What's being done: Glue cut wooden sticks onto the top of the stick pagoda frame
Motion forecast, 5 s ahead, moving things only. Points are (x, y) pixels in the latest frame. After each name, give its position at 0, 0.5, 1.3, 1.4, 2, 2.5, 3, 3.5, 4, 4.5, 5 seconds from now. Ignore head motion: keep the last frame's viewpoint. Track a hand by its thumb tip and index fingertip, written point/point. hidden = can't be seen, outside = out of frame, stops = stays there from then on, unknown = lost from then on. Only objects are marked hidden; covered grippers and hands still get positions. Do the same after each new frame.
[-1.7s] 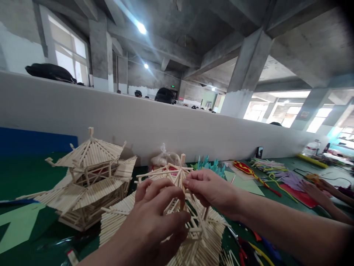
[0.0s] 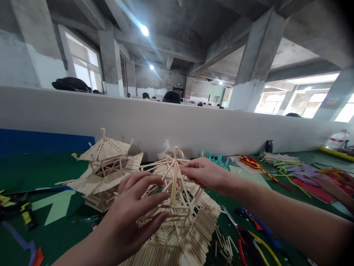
left hand: (161, 204)/(171, 197) (173, 174)/(183, 166) (167, 201)/(177, 200) (166, 202)/(177, 200) (165, 201)/(175, 201) (166, 203)/(176, 201) (168, 201)/(178, 196) (167, 201)/(178, 197) (168, 202)/(177, 198) (155, 205)/(167, 199) (160, 211)/(171, 206)
right hand: (180, 171)/(188, 181) (190, 163)/(186, 172) (177, 173)/(180, 185) (176, 174)/(180, 185) (174, 175)/(177, 187) (173, 174)/(176, 185) (172, 173)/(177, 184) (174, 175)/(177, 185) (173, 177)/(179, 188) (178, 171)/(179, 184) (181, 175)/(180, 180)

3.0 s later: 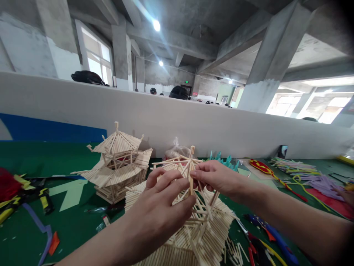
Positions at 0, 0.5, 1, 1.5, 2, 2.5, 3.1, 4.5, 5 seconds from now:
left hand: (185, 202)/(196, 199) (185, 203)/(196, 200) (186, 203)/(195, 200) (172, 206)/(186, 201) (177, 213)/(190, 209) (189, 212)/(198, 205) (193, 212)/(199, 205) (195, 186)/(198, 184) (195, 187)/(200, 185)
right hand: (189, 173)/(195, 185) (191, 175)/(195, 186) (190, 178)/(197, 190) (195, 171)/(197, 185) (199, 175)/(197, 181) (191, 178)/(186, 180) (190, 170)/(194, 183) (190, 165)/(194, 177) (191, 163)/(195, 177)

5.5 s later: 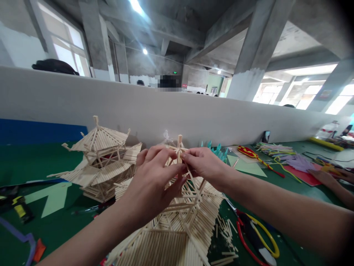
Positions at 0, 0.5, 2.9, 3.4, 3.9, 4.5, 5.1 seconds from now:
short wooden stick: (179, 163) (179, 164) hidden hidden (178, 181) (179, 177) (177, 174)
left hand: (182, 175)/(186, 173) (180, 174)/(185, 174) (183, 175)/(191, 163) (183, 165)/(186, 160) (180, 163)/(186, 159) (178, 160)/(183, 161) (174, 167)/(184, 169)
right hand: (178, 153)/(182, 167) (179, 152)/(173, 162) unknown

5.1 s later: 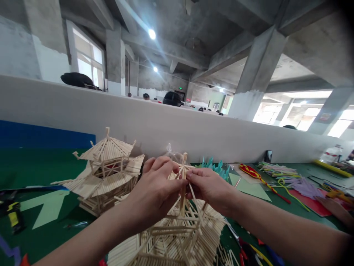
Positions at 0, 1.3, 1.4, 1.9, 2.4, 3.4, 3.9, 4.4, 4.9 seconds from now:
right hand: (180, 170)/(179, 184) (180, 169)/(180, 183) (180, 169)/(180, 184) (183, 173)/(181, 184) (182, 169)/(185, 184) (181, 168)/(188, 186) stops

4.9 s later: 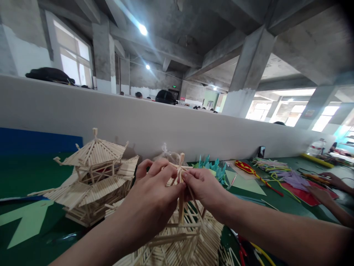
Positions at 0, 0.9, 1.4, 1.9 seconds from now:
left hand: (177, 191)/(186, 190) (171, 182)/(189, 178) (144, 210)/(158, 184) outside
right hand: (179, 172)/(185, 192) (211, 174)/(203, 179) (277, 222)/(268, 201) outside

